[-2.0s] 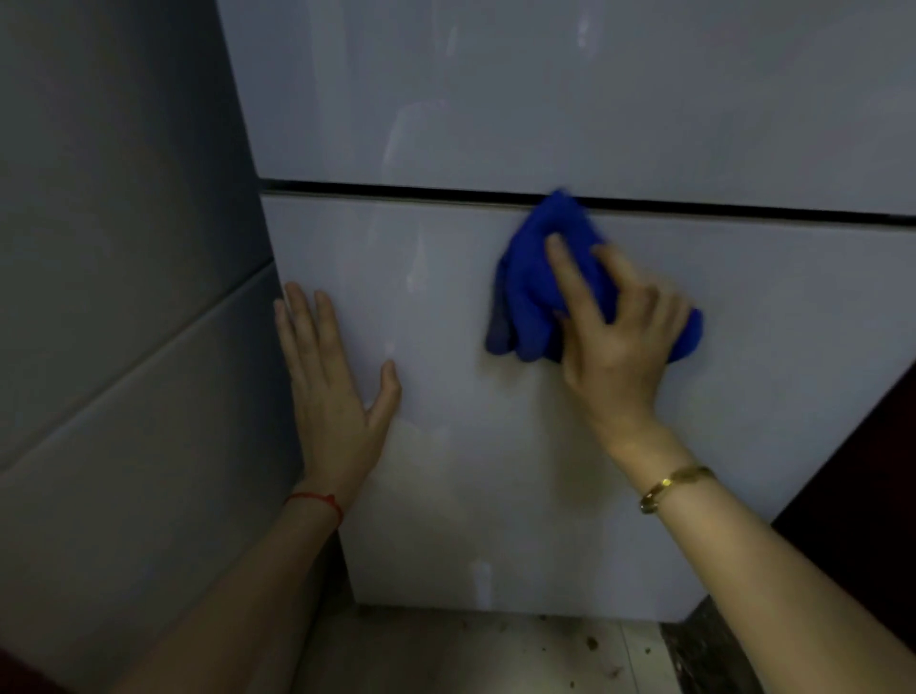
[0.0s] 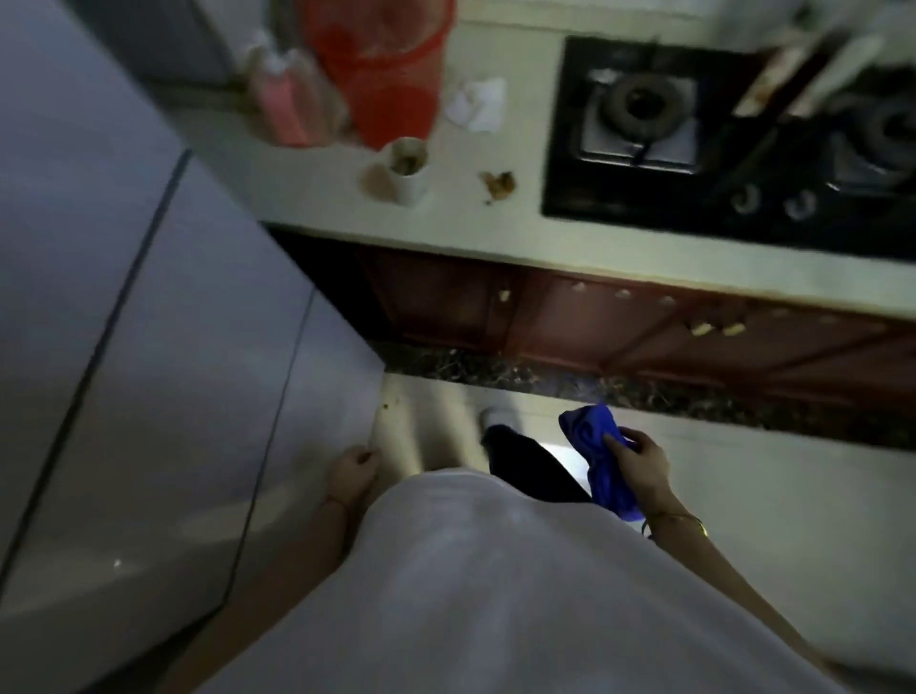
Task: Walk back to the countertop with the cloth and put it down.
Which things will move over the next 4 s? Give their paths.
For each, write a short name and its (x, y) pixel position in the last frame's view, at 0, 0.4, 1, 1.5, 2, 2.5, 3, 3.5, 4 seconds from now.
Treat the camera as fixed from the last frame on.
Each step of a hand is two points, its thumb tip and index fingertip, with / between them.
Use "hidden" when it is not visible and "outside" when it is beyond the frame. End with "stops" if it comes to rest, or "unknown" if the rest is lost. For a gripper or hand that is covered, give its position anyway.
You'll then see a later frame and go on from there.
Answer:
blue cloth: (601, 455) (684, 555) (877, 603) outside outside outside outside outside outside
left hand: (381, 454)/(387, 468) (503, 396)/(502, 407) unknown
right hand: (605, 438)/(616, 434) (694, 564)/(696, 573) (903, 603)/(889, 618) outside outside outside outside outside outside

